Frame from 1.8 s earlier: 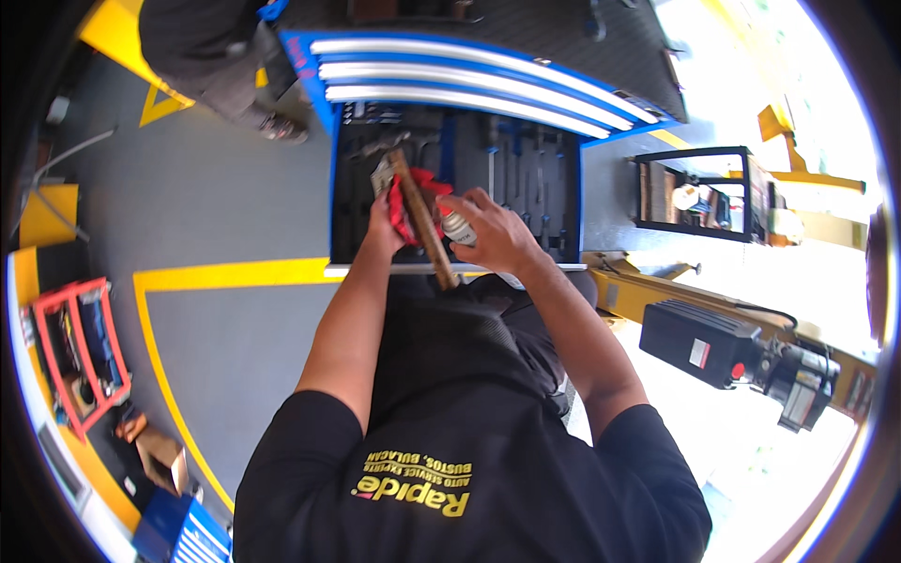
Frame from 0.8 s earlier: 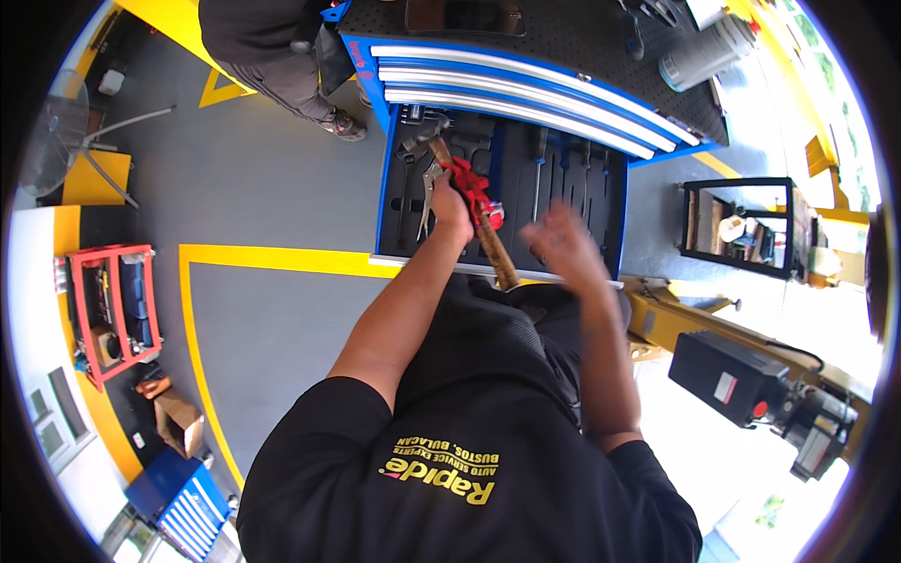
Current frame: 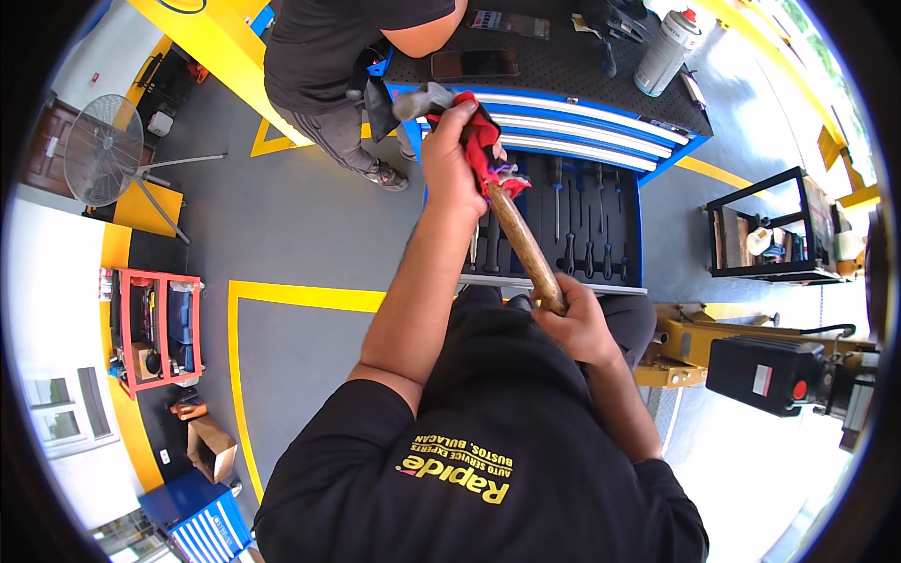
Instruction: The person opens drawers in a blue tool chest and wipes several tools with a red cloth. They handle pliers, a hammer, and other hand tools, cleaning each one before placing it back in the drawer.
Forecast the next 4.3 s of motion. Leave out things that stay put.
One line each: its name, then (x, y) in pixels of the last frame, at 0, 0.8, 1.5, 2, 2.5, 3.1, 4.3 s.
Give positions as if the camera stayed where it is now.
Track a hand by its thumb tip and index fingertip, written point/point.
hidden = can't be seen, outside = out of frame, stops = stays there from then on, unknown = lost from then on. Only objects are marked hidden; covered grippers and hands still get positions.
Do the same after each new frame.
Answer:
wooden-handled ball-peen hammer: (496, 194) (508, 187) (513, 171) (504, 182) (510, 173) (530, 162) (571, 165)
red and black cloth: (486, 148) (486, 125) (526, 175) (484, 130) (522, 182) (548, 181) (569, 234)
left hand: (461, 104)/(475, 116) (457, 91)/(485, 94) (486, 132)/(525, 138) (434, 68)/(487, 80) (498, 144)/(540, 134) (520, 138)/(558, 142) (589, 226)/(592, 193)
right hand: (541, 305)/(543, 290) (550, 291)/(564, 269) (535, 308)/(544, 280) (536, 328)/(541, 303) (532, 320)/(536, 301) (536, 328)/(536, 307) (697, 214)/(647, 171)

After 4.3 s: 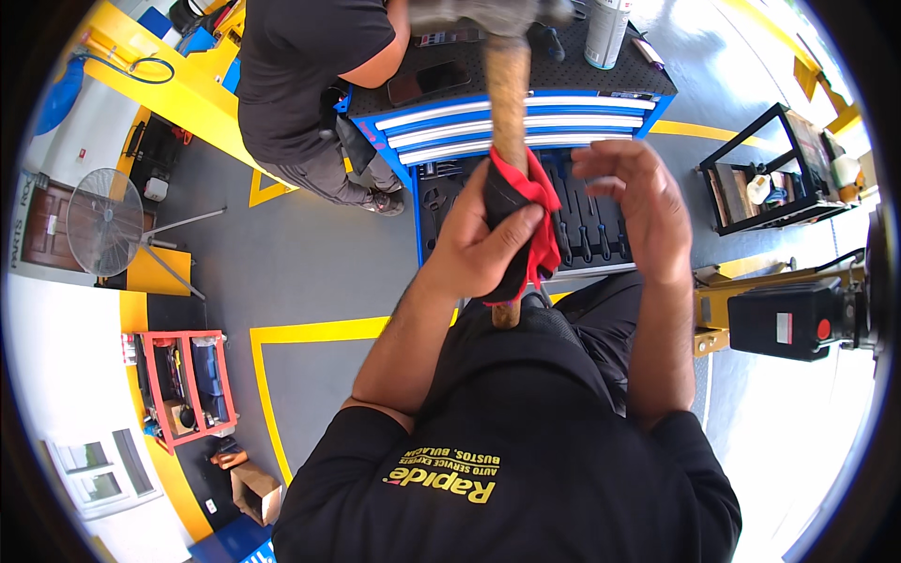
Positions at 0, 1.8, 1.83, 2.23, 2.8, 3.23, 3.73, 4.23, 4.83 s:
wooden-handled ball-peen hammer: (508, 158) (567, 239) (566, 240) (593, 224) (579, 219) (573, 222) (557, 225) (487, 164) (485, 180)
red and black cloth: (521, 222) (562, 269) (564, 266) (546, 298) (558, 260) (556, 253) (552, 253) (509, 195) (494, 194)
left hand: (538, 210)/(536, 179) (565, 252)/(567, 240) (569, 246)/(568, 236) (552, 286)/(543, 278) (559, 268)/(545, 251) (561, 258)/(535, 243) (564, 240)/(554, 232) (526, 187)/(506, 153) (466, 154)/(518, 149)
right hand: (643, 170)/(591, 143) (604, 166)/(586, 175) (602, 169)/(586, 177) (649, 134)/(631, 143) (622, 142)/(606, 152) (616, 164)/(601, 170) (609, 157)/(567, 149) (492, 292)/(499, 276) (508, 330)/(514, 311)

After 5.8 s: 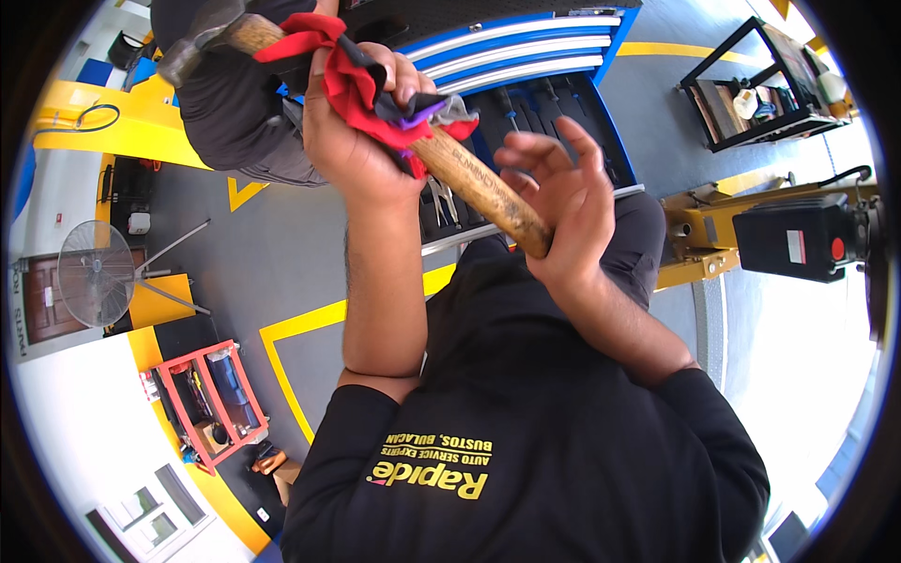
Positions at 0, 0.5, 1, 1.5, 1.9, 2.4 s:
wooden-handled ball-peen hammer: (387, 120) (471, 93) (571, 126) (582, 146) stops
red and black cloth: (363, 87) (503, 195) (522, 196) (515, 232) (541, 218) (493, 197)
left hand: (295, 67)/(352, 37) (495, 186)/(520, 176) (520, 225)/(494, 186) (493, 184)/(533, 179) (524, 220)/(535, 184) (451, 159)/(494, 158)
right hand: (602, 152)/(552, 123) (654, 44)/(618, 0) (631, 17)/(609, 27) (641, 26)/(639, 46) (653, 43)/(647, 59) (672, 78)/(659, 86)

